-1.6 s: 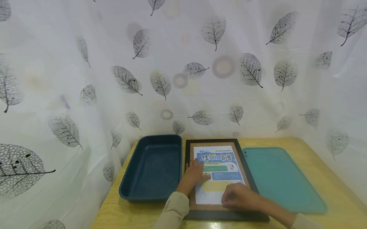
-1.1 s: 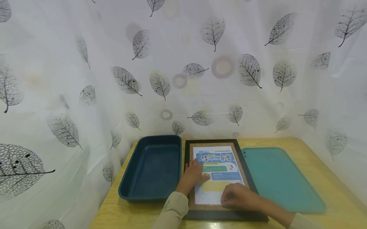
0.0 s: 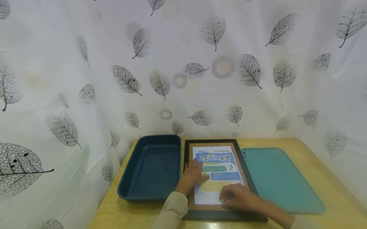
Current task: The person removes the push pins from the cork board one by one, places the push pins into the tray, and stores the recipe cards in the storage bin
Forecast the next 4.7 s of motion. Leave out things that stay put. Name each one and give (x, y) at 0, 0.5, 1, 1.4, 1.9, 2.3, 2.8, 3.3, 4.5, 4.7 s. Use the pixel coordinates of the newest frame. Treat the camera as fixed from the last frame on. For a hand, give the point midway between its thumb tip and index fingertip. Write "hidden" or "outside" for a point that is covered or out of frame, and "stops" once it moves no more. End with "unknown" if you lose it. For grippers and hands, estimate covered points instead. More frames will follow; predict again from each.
small push pin: (222, 201) (222, 203) (223, 200) (223, 198) (223, 195) (226, 187) (231, 178) (238, 166) (244, 157) (244, 157)
right hand: (222, 204) (222, 205) (222, 205) (222, 204) (223, 196) (226, 188) (231, 179) (238, 168) (245, 160) (245, 160)

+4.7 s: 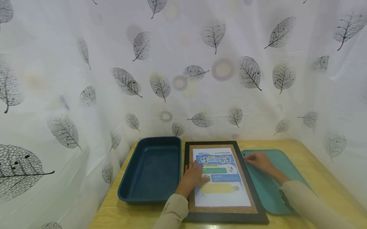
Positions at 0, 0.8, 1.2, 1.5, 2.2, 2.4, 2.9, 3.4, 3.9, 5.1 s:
colorful printed recipe card: (217, 174) (217, 174) (217, 174) (217, 174) (217, 174) (217, 174) (217, 174) (217, 174) (217, 174) (204, 161)
left hand: (205, 172) (205, 172) (205, 172) (204, 164) (190, 157) (198, 164) (203, 173) (201, 172) (198, 167) (181, 151)
right hand: (246, 161) (246, 162) (248, 156) (251, 148) (244, 148) (239, 154) (233, 166) stops

